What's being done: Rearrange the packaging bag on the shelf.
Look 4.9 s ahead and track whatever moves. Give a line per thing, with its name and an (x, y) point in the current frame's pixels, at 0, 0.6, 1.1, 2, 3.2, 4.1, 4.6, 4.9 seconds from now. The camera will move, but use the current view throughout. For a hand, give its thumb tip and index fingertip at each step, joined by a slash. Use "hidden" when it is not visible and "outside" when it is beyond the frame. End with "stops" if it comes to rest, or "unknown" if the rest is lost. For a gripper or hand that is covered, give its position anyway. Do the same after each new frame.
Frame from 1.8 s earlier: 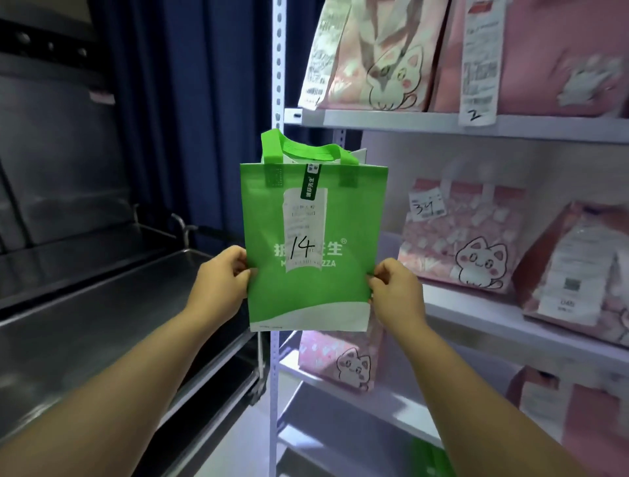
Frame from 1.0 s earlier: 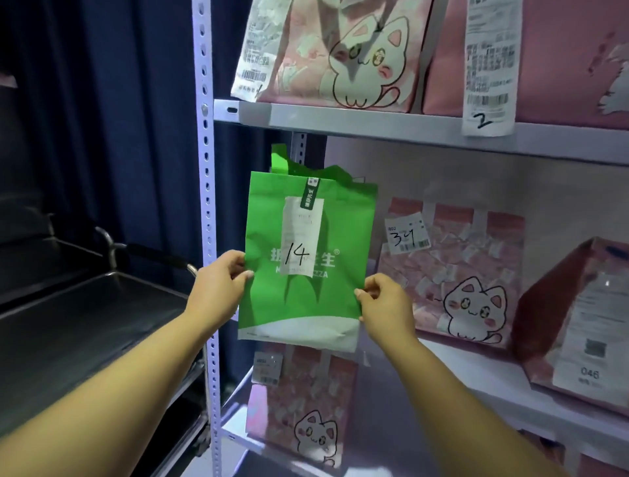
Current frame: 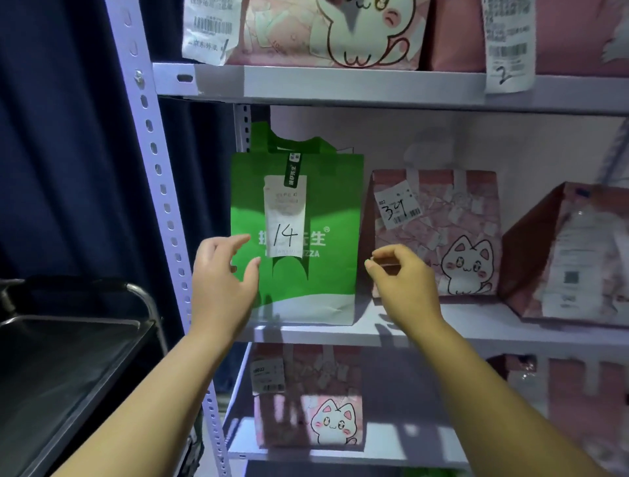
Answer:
pink patterned cat bag with handwritten label: (435, 234) (435, 234) (424, 234) (430, 247) (427, 242) stops
left hand: (254, 259)/(248, 236) (392, 276)/(393, 254) (400, 284)/(375, 259) (409, 310)/(396, 281) (344, 473)/(339, 465) (282, 463)/(280, 456) (282, 457)/(263, 433) (285, 445)/(258, 421)
right hand: (368, 260)/(370, 256) (469, 277)/(477, 261) (466, 282)/(485, 269) (499, 300)/(505, 286) (456, 441)/(454, 440) (360, 426)/(361, 429) (362, 435)/(369, 412) (349, 450)/(352, 419)

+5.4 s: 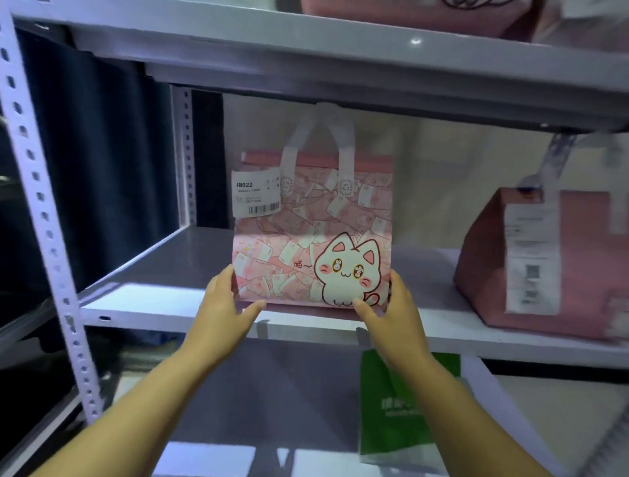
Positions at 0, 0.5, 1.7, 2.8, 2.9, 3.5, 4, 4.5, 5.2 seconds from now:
pink patterned cat bag labeled JB022: (313, 231) (385, 237) (462, 260) stops
plain pink bag with receipt 366: (555, 261) (555, 261) (555, 261) (552, 260) (550, 260) (602, 279) (603, 244) (314, 207) (209, 236)
left hand: (264, 300)/(247, 262) (332, 308)/(320, 268) (447, 413)/(443, 396) (547, 323)/(524, 286) (544, 323)/(520, 284) (546, 323)/(540, 300) (582, 361)/(556, 323) (218, 315)/(187, 295) (114, 288)/(112, 263)
right hand: (354, 299)/(377, 266) (417, 301)/(434, 271) (534, 408)/(531, 399) (610, 331)/outside (612, 329)/outside outside outside (430, 305)/(446, 298) (259, 284)/(265, 269)

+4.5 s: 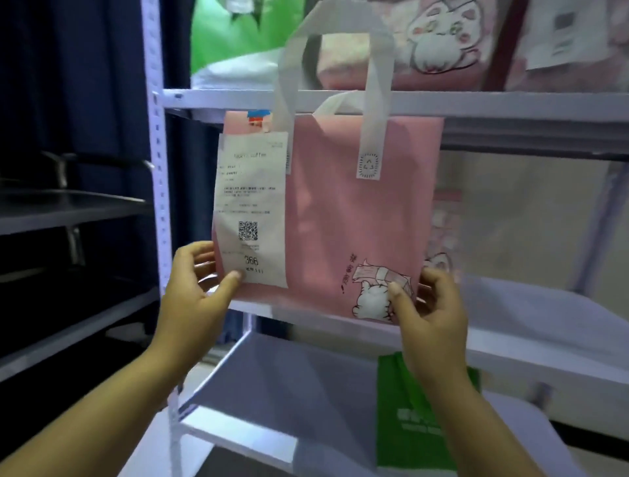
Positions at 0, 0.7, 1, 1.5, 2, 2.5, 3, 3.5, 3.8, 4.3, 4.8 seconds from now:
plain pink bag with receipt 366: (326, 216) (261, 243) (270, 239) (264, 238) stops
green Mister Pizza bag with barcode tag: (418, 415) (418, 415) (418, 415) (418, 415) (418, 415) (418, 415) (424, 409) (440, 429) outside outside outside
left hand: (242, 269)/(224, 247) (195, 267)/(196, 251) (205, 265)/(208, 247) (213, 278)/(208, 262) (336, 385)/(334, 375) (403, 447)/(398, 438) (388, 450)/(375, 426) (391, 464)/(396, 455) outside outside outside
right hand: (391, 284)/(400, 278) (288, 276)/(293, 264) (291, 270)/(296, 259) (312, 279)/(316, 267) (417, 401)/(417, 391) (510, 475)/(513, 467) (468, 475)/(486, 453) outside outside outside outside

